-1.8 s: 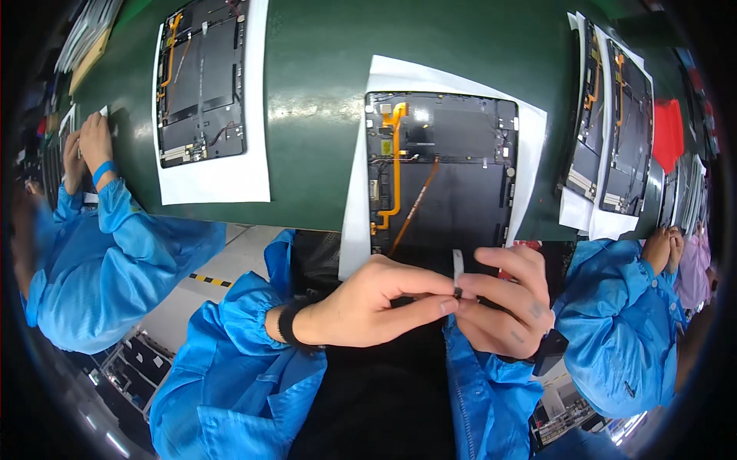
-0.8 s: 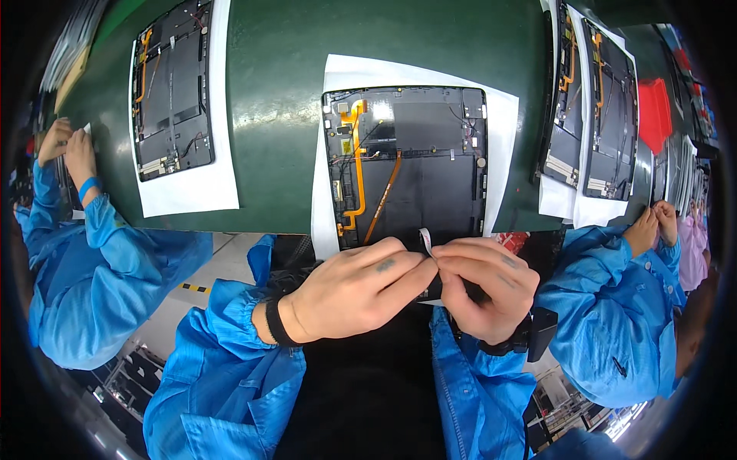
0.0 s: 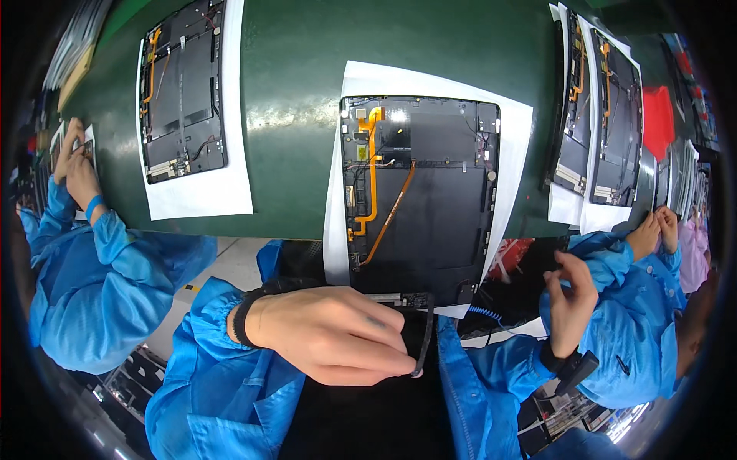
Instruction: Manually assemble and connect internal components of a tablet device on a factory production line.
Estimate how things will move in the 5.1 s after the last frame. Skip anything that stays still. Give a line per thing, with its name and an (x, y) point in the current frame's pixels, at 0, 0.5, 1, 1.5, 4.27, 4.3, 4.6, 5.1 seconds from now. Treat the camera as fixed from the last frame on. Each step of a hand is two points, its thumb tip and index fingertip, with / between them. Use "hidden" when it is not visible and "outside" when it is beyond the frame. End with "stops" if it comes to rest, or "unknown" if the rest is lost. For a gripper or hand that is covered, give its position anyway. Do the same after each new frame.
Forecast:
black tablet chassis on white sheet: (418, 195) (418, 195) (418, 193) (423, 189) (425, 182) (425, 182) (417, 186) (432, 182)
left hand: (393, 375)/(409, 364) (393, 288)/(397, 227) (369, 247)/(384, 173) (393, 305)/(417, 284) (421, 235)/(445, 176) (422, 234)/(446, 174) (326, 206)/(321, 181) (359, 211)/(348, 205)
right hand: (547, 277)/(556, 259) (453, 299)/(444, 290) (457, 186)/(459, 173) (455, 172)/(456, 163) (469, 154)/(479, 135) (470, 155)/(481, 133) (448, 165)/(464, 135) (471, 154)/(481, 132)

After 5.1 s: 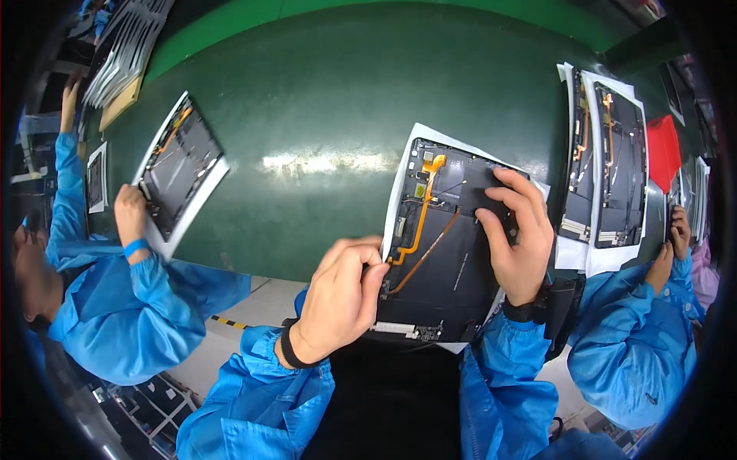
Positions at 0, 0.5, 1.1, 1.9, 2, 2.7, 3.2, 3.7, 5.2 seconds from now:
black tablet chassis on white sheet: (449, 239) (287, 157) (265, 149) stops
black tablet chassis on white sheet: (618, 167) (618, 167) (628, 167) (449, 201) (442, 222) (423, 242) stops
left hand: (385, 264)/(376, 259) (227, 181)/(224, 173) (279, 216)/(277, 197) (413, 266)/(416, 233) (403, 287)/(408, 256) (394, 315)/(408, 304) (401, 299)/(412, 291) (396, 299)/(405, 288) (393, 299)/(393, 284)
right hand: (483, 213)/(493, 194) (587, 277)/(597, 262) (615, 261)/(613, 257) (397, 370)/(411, 342) (431, 371)/(445, 345) (436, 221)/(442, 214) (412, 299)/(417, 285) (418, 293)/(414, 281) (412, 288)/(410, 274)

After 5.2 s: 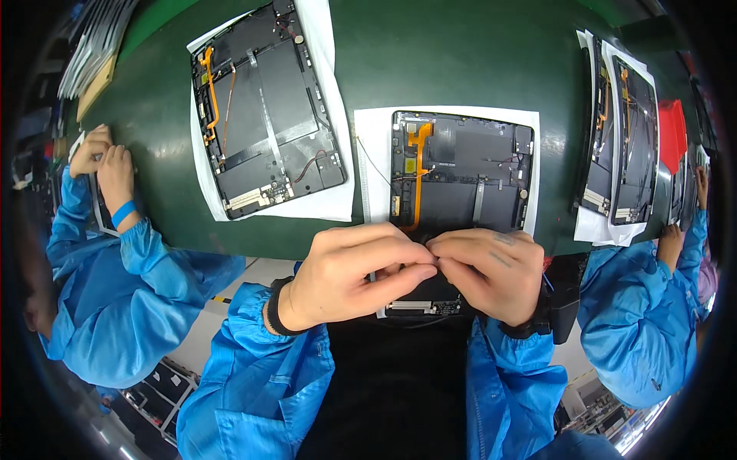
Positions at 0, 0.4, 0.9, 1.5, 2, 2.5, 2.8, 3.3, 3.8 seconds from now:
left hand: (418, 273)/(419, 256) (406, 261)/(419, 228) (400, 266)/(428, 241) (406, 259)/(435, 228) (427, 241)/(454, 193) (435, 283)/(451, 231) (456, 293)/(467, 275) (453, 297)/(470, 283) (455, 294)/(474, 274)
right hand: (438, 260)/(438, 245) (465, 204)/(471, 190) (465, 192)/(472, 187) (464, 192)/(470, 186) (500, 173)/(506, 162) (488, 210)/(494, 200) (452, 298)/(462, 296) (469, 291)/(482, 275) (476, 283)/(483, 269)

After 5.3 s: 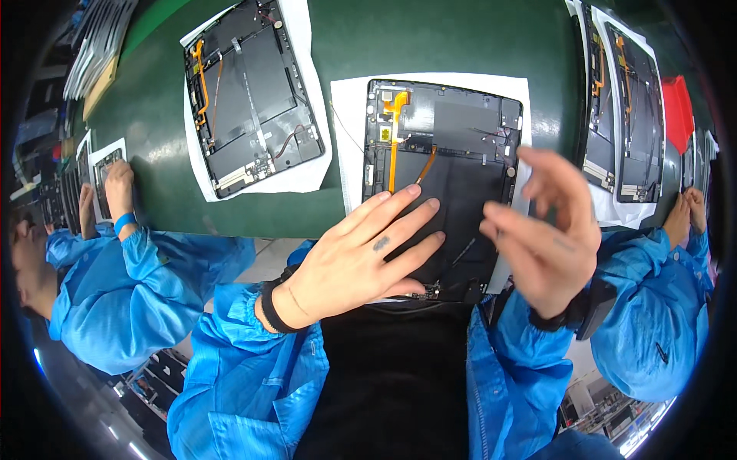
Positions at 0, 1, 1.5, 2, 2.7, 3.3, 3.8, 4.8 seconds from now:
black tablet chassis on white sheet: (440, 186) (441, 183) (439, 185) (440, 186) (436, 187) (432, 191) (410, 197) (257, 94)
left hand: (417, 291)/(432, 240) (415, 299)/(440, 267) (412, 282)/(441, 254) (416, 256)/(451, 223) (424, 239)/(452, 187) (366, 274)/(365, 246) (335, 271)/(346, 254) (393, 256)/(407, 246)
right hand: (493, 232)/(485, 208) (471, 163)/(473, 154) (469, 166)/(471, 156) (469, 168)/(471, 155) (477, 142)/(472, 120) (454, 190)/(465, 132) (475, 238)/(483, 210) (636, 223)/(637, 216)

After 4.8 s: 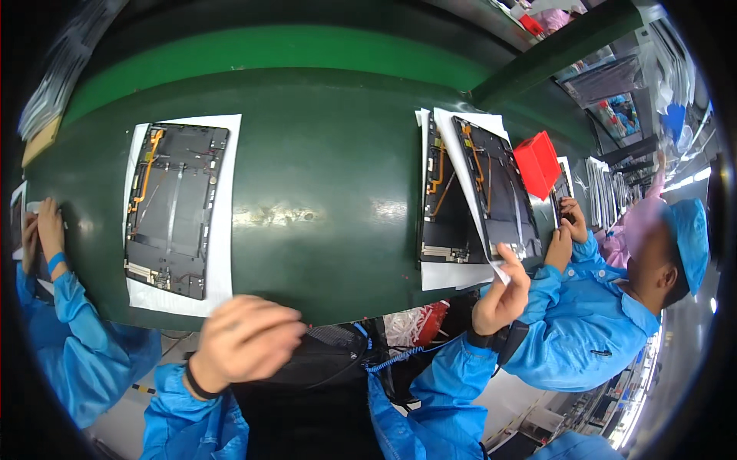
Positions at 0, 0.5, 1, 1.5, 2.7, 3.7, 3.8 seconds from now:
black tablet chassis on white sheet: (497, 190) (324, 250) (321, 286) stops
left hand: (289, 338)/(296, 327) (304, 310)/(314, 282) (269, 340)/(266, 333) (308, 331)/(322, 329) (298, 351)/(309, 338) (298, 341)/(300, 318) (297, 333)/(301, 305)
right hand: (501, 270)/(500, 264) (372, 409)/(368, 407) (333, 263)/(334, 253) (321, 339)/(317, 333) (361, 303)/(360, 297) (322, 325)/(317, 314) (325, 314)/(321, 303)

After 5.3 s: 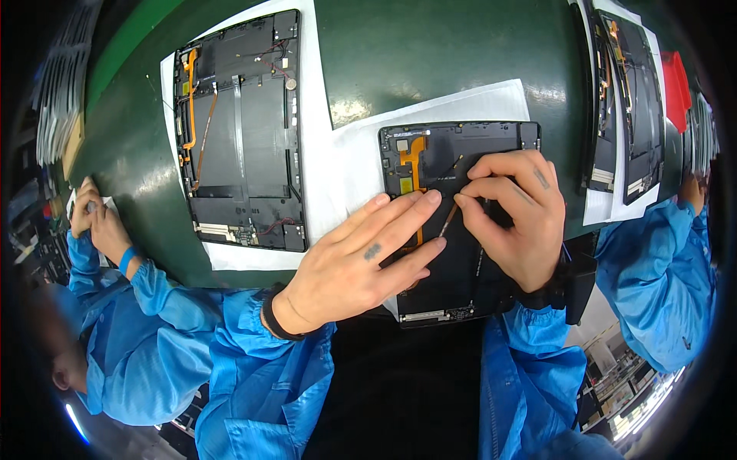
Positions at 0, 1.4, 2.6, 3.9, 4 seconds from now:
left hand: (410, 280)/(435, 251) (431, 282)/(435, 237) (448, 315)/(466, 296) (439, 293)/(446, 223) (442, 295)/(448, 224)
right hand: (471, 198)/(477, 192) (487, 214)/(494, 209) (477, 304)/(481, 301) (497, 232)/(492, 218) (496, 215)/(490, 202)

